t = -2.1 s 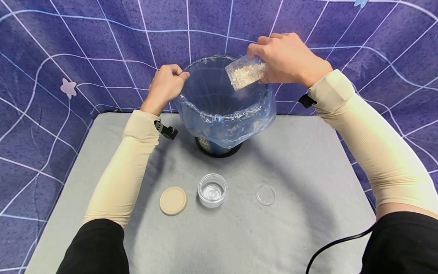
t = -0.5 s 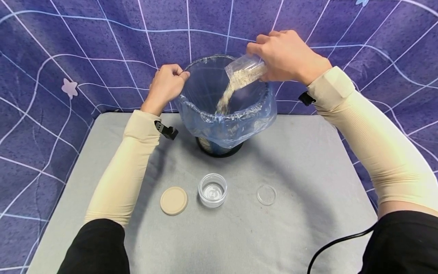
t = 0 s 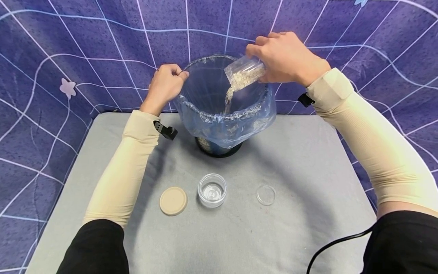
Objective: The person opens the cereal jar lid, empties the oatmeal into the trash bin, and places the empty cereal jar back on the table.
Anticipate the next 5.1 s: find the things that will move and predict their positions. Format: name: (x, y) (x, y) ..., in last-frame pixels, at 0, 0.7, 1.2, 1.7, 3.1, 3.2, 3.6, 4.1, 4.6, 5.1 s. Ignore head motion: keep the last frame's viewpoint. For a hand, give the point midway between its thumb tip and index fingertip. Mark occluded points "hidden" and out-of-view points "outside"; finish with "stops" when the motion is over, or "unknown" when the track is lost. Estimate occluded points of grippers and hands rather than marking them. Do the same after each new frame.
tall clear plastic cereal jar: (248, 70) (247, 68) (246, 70) (245, 68) (241, 77) (239, 76) (236, 80) (231, 78) (231, 80) (233, 75)
right hand: (252, 69) (252, 65) (251, 64) (250, 64) (243, 62) (241, 60) (234, 64) (231, 63) (230, 63) (237, 74)

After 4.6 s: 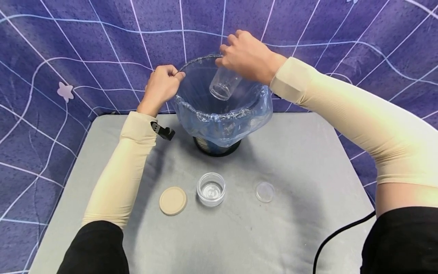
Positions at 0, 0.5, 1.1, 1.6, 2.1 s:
tall clear plastic cereal jar: (227, 79) (228, 75) (280, 76) (292, 163) (294, 177)
left hand: (177, 77) (179, 76) (168, 74) (150, 137) (141, 178)
right hand: (225, 62) (232, 73) (277, 86) (282, 158) (282, 175)

